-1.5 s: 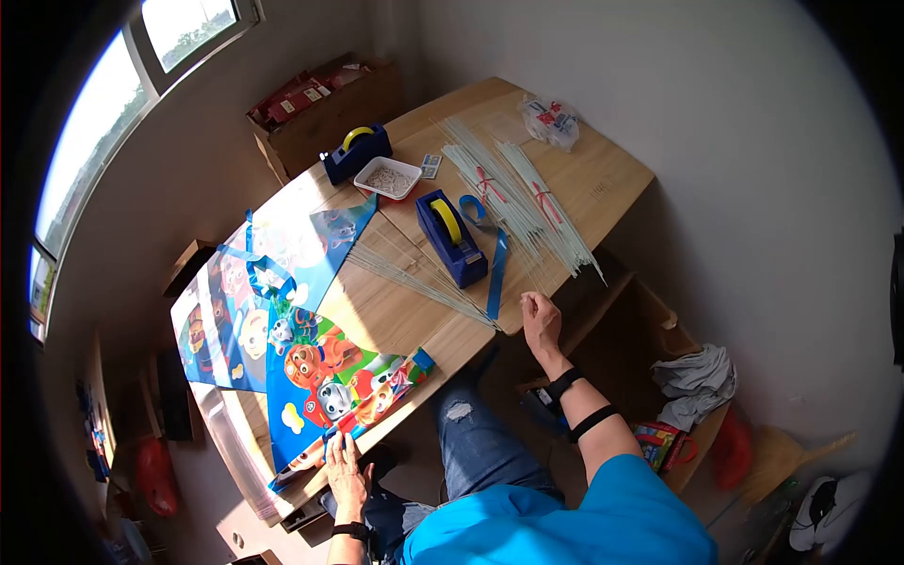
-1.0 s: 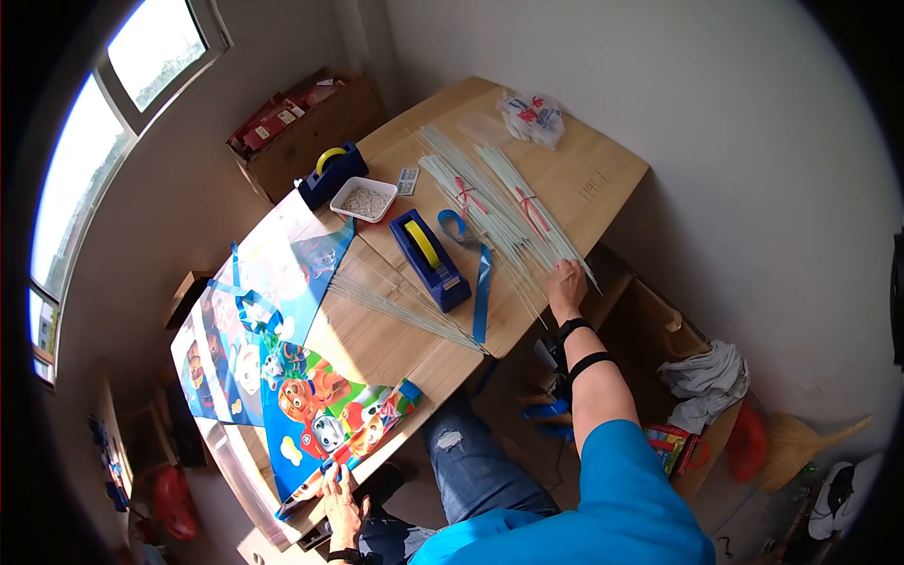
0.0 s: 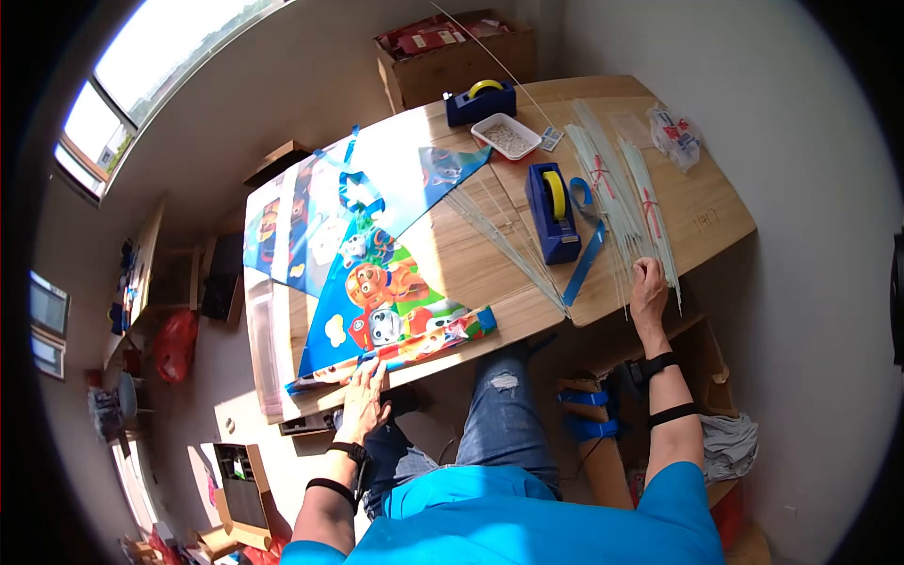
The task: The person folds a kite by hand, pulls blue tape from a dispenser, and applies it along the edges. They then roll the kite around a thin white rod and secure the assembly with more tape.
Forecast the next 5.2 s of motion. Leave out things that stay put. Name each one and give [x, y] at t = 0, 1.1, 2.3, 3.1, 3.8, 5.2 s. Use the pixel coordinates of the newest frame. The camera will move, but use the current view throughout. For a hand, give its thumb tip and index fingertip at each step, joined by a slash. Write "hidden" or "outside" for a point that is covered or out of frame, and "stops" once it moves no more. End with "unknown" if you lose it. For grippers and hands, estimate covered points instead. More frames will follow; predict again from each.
blue cartoon dog kite with ribbon tail: [379, 307] [370, 313] [365, 319] stops
thin white rod: [540, 113] [371, 350] [357, 355] [358, 358] [358, 357] [352, 369]
left hand: [388, 406]/[381, 363] [377, 394]/[377, 363] [381, 403]/[375, 366] [366, 388]/[345, 359] [369, 392]/[351, 360] [323, 401]/[308, 381]
right hand: [636, 266]/[640, 265] [434, 337]/[435, 329] [467, 326]/[472, 327] stops

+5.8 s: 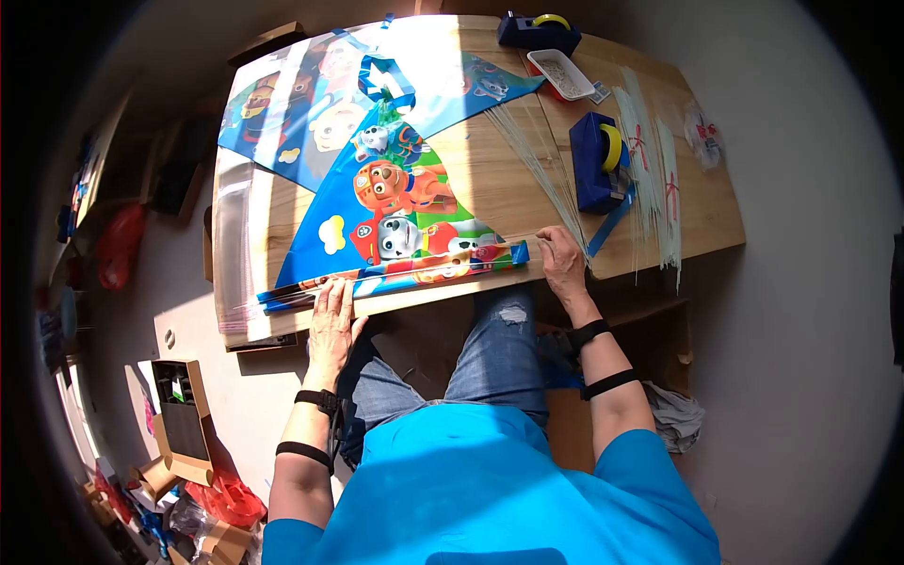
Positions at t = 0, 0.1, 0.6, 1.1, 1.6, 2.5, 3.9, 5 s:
thin white rod: [403, 273] [404, 274] [407, 275] [383, 280] [364, 283] [386, 277] [404, 270] [388, 281]
left hand: [363, 320]/[349, 281] [363, 319]/[349, 280] [360, 318]/[349, 280] [360, 315]/[351, 280] [357, 312]/[348, 282] [364, 313]/[367, 283] [365, 315]/[369, 286] [370, 317]/[363, 280]
right hand: [536, 247]/[539, 238] [541, 255]/[543, 248] [547, 255]/[546, 254] [519, 253]/[516, 246] [496, 261]/[496, 255] [498, 259]/[495, 255] [617, 187]/[613, 193] [443, 292]/[424, 282]

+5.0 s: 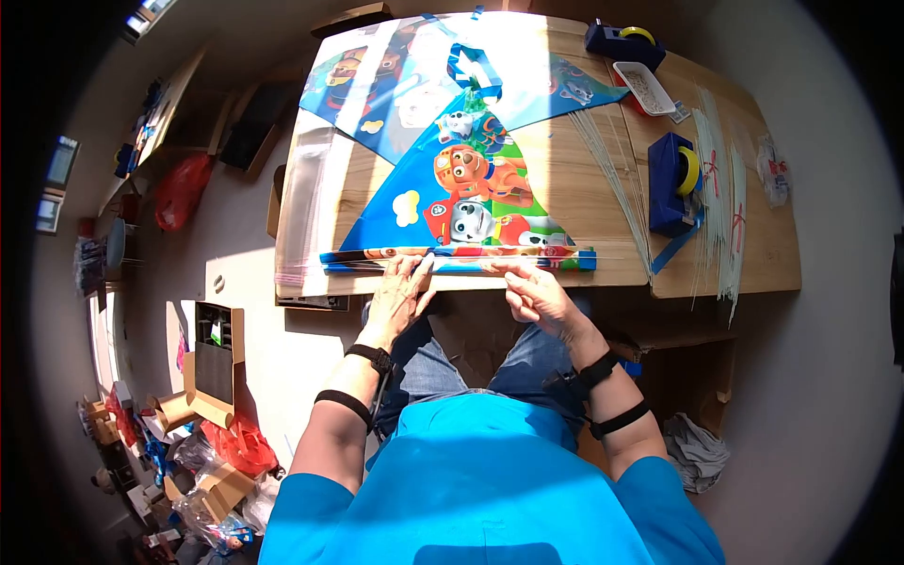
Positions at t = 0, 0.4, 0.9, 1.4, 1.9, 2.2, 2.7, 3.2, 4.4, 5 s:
thin white rod: [455, 261] [442, 262] [441, 263] [439, 262] [440, 262] [438, 263] [437, 262] [436, 262] [444, 260] [449, 257]
right hand: [509, 278]/[492, 266] [458, 271]/[447, 263] [450, 272]/[439, 262] [448, 272]/[438, 262] [449, 279]/[442, 263] [454, 274]/[440, 257] [456, 280]/[437, 261] [451, 250]/[459, 249] [438, 248]/[461, 237] [464, 267]/[472, 246]

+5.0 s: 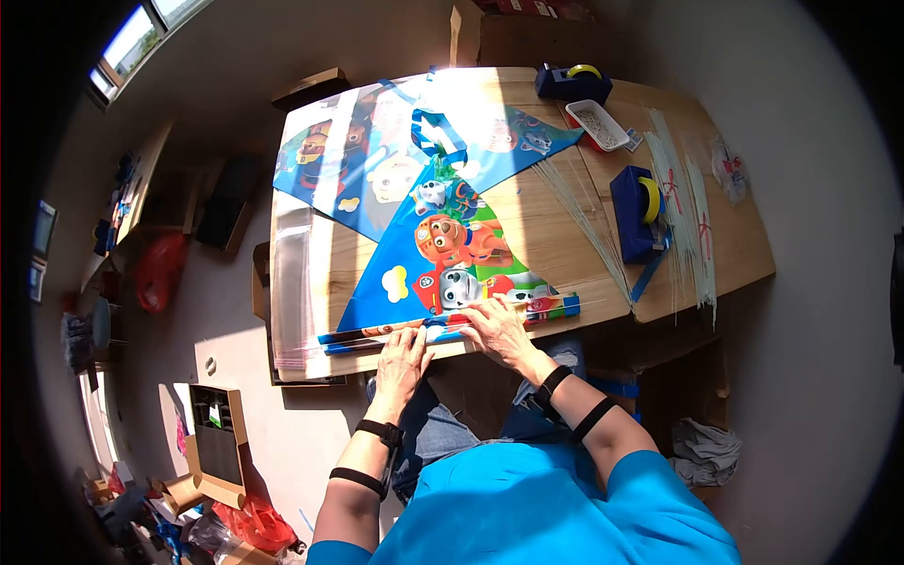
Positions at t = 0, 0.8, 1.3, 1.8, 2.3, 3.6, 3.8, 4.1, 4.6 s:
blue cartoon dog kite with ribbon tail: [444, 273] [417, 276] [417, 275] [421, 289] [433, 295] [443, 295] [434, 297] stops
thin white rod: [445, 326] [431, 331] [426, 329] hidden hidden hidden hidden hidden hidden
left hand: [431, 356]/[422, 328] [435, 365]/[419, 330] [431, 360]/[417, 327] [429, 364]/[416, 333] [415, 353]/[410, 330] [393, 352]/[385, 329] [377, 349]/[368, 328] [379, 347]/[366, 322] [376, 347]/[357, 325]
right hand: [460, 334]/[465, 312] [392, 223]/[393, 223] [399, 215]/[396, 213] [418, 231]/[416, 227] [462, 285]/[460, 279] [464, 302]/[461, 298] [462, 303]/[457, 299] [459, 311]/[456, 305] [463, 309]/[460, 295]

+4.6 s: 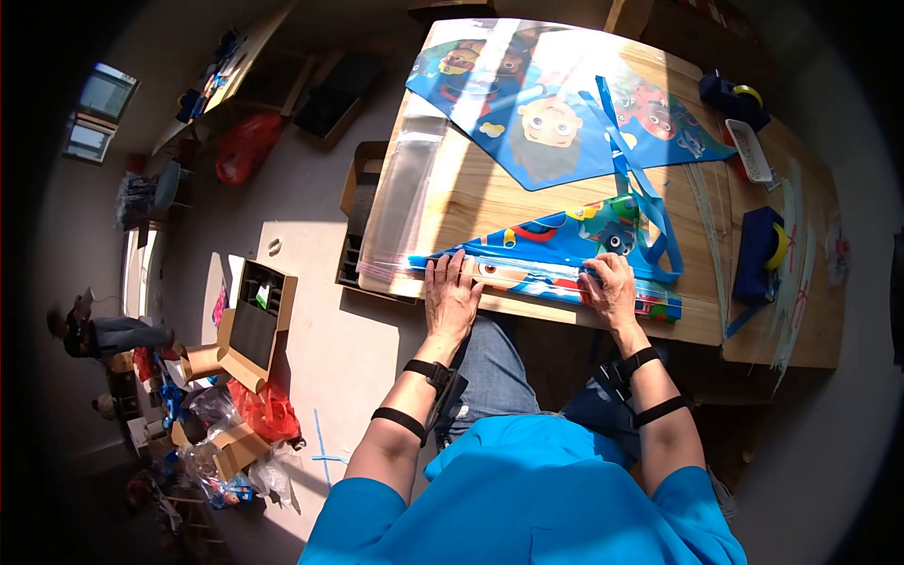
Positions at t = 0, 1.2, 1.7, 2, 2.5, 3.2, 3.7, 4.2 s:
blue cartoon dog kite with ribbon tail: [558, 257] [577, 259] [578, 260] [578, 263] [582, 266] [589, 259] stops
left hand: [480, 285]/[470, 257] [550, 315]/[550, 266] unknown
right hand: [584, 279]/[587, 265] [561, 302]/[570, 267] [661, 267]/[667, 262] [659, 267]/[662, 261] [675, 270]/[682, 280] [673, 236]/[673, 227] [681, 244]/[676, 231] [710, 248]/[706, 235]

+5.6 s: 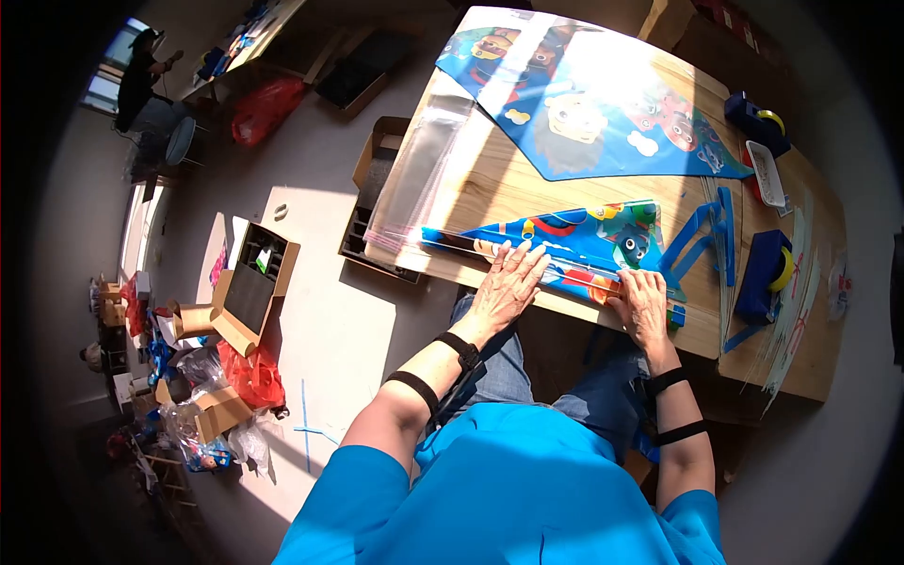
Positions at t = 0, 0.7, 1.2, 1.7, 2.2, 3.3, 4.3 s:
blue cartoon dog kite with ribbon tail: [579, 256] [563, 262] [567, 266] [568, 270] [583, 268] [594, 249] [607, 268]
left hand: [535, 290]/[548, 257] [527, 290]/[536, 276] [533, 286]/[533, 277] [522, 292]/[525, 279] [482, 285]/[495, 266] [511, 274]/[534, 241] [532, 293]/[554, 273]
right hand: [614, 301]/[620, 273] [616, 310]/[614, 298] [622, 311]/[620, 305] [624, 322]/[622, 314] [628, 325]/[627, 318] [642, 291]/[643, 289] [632, 328]/[637, 322]

